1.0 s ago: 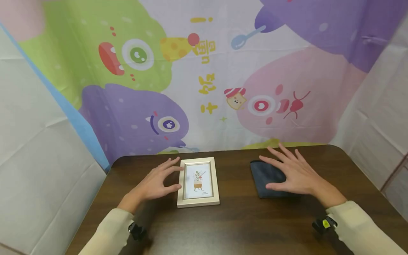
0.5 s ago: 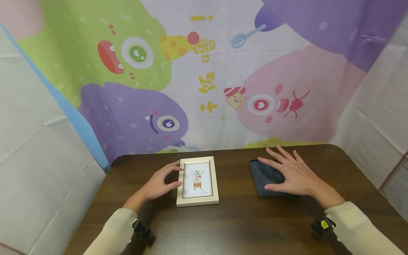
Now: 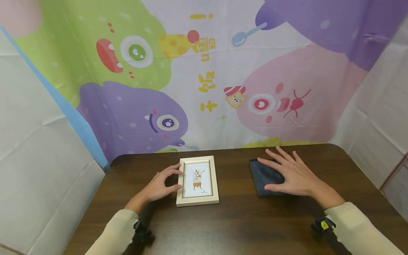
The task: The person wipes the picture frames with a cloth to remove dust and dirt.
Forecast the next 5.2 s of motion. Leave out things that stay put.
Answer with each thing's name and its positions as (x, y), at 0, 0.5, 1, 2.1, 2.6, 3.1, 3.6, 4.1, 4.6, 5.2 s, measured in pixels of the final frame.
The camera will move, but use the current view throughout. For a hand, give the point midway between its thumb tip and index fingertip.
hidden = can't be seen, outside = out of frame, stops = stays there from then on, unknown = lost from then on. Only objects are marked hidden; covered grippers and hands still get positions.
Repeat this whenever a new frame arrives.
dark gray cloth: (272, 177) (272, 177) (272, 177) (272, 177) (272, 177) (273, 174) (271, 172) (270, 171) (266, 164) (253, 159)

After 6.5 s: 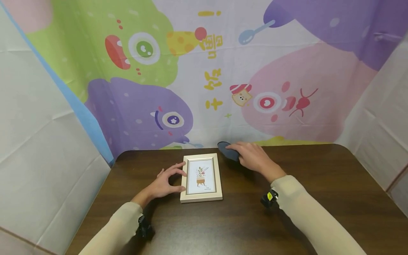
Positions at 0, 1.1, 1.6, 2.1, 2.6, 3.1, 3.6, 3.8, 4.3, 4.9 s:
dark gray cloth: (235, 152) (222, 158) (220, 160) (220, 161) (222, 166) (223, 178) (225, 186) (225, 187) (223, 181) (219, 165)
right hand: (229, 150) (217, 155) (213, 160) (213, 161) (213, 166) (215, 179) (218, 189) (217, 189) (214, 182) (211, 164)

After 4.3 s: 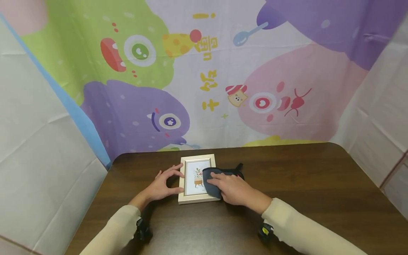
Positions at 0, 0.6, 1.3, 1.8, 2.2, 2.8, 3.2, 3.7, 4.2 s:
dark gray cloth: (221, 181) (216, 165) (216, 162) (219, 168) (220, 178) (223, 191) (223, 191) (220, 181) (217, 168)
right hand: (212, 182) (209, 164) (209, 161) (209, 169) (210, 179) (212, 193) (212, 193) (210, 180) (208, 167)

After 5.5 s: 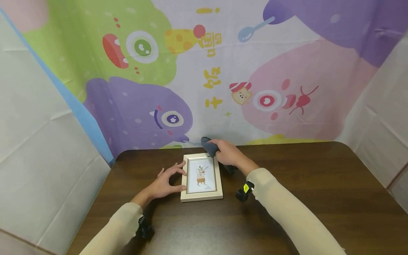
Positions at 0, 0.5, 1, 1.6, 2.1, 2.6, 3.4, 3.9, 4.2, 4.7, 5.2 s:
dark gray cloth: (214, 150) (215, 149) (219, 153) (223, 163) (227, 179) (226, 182) (224, 163) (223, 154) (223, 157) (225, 168) (229, 186)
right hand: (210, 146) (211, 144) (216, 145) (219, 154) (222, 170) (222, 171) (220, 154) (221, 146) (223, 148) (222, 158) (225, 175)

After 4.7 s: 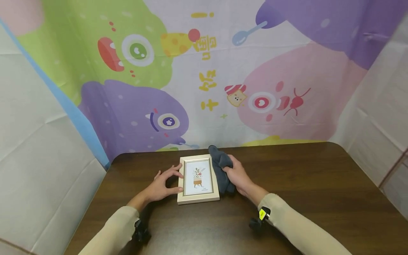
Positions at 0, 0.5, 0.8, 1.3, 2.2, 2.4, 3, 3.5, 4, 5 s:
dark gray cloth: (222, 169) (226, 187) (225, 188) (224, 178) (220, 157) (220, 155) (206, 146) (196, 150) (195, 156) (200, 157)
right hand: (219, 159) (221, 176) (221, 177) (220, 167) (218, 149) (218, 147) (204, 143) (191, 146) (183, 159) (189, 160)

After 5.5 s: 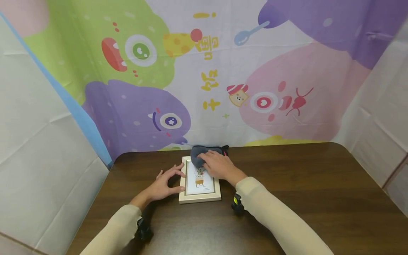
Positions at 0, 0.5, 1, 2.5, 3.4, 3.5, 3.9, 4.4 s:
dark gray cloth: (208, 157) (207, 157) (198, 157) (207, 159) (200, 159) (199, 159) (199, 154) (201, 154)
right hand: (198, 159) (195, 158) (186, 159) (197, 161) (187, 161) (188, 160) (185, 155) (187, 149)

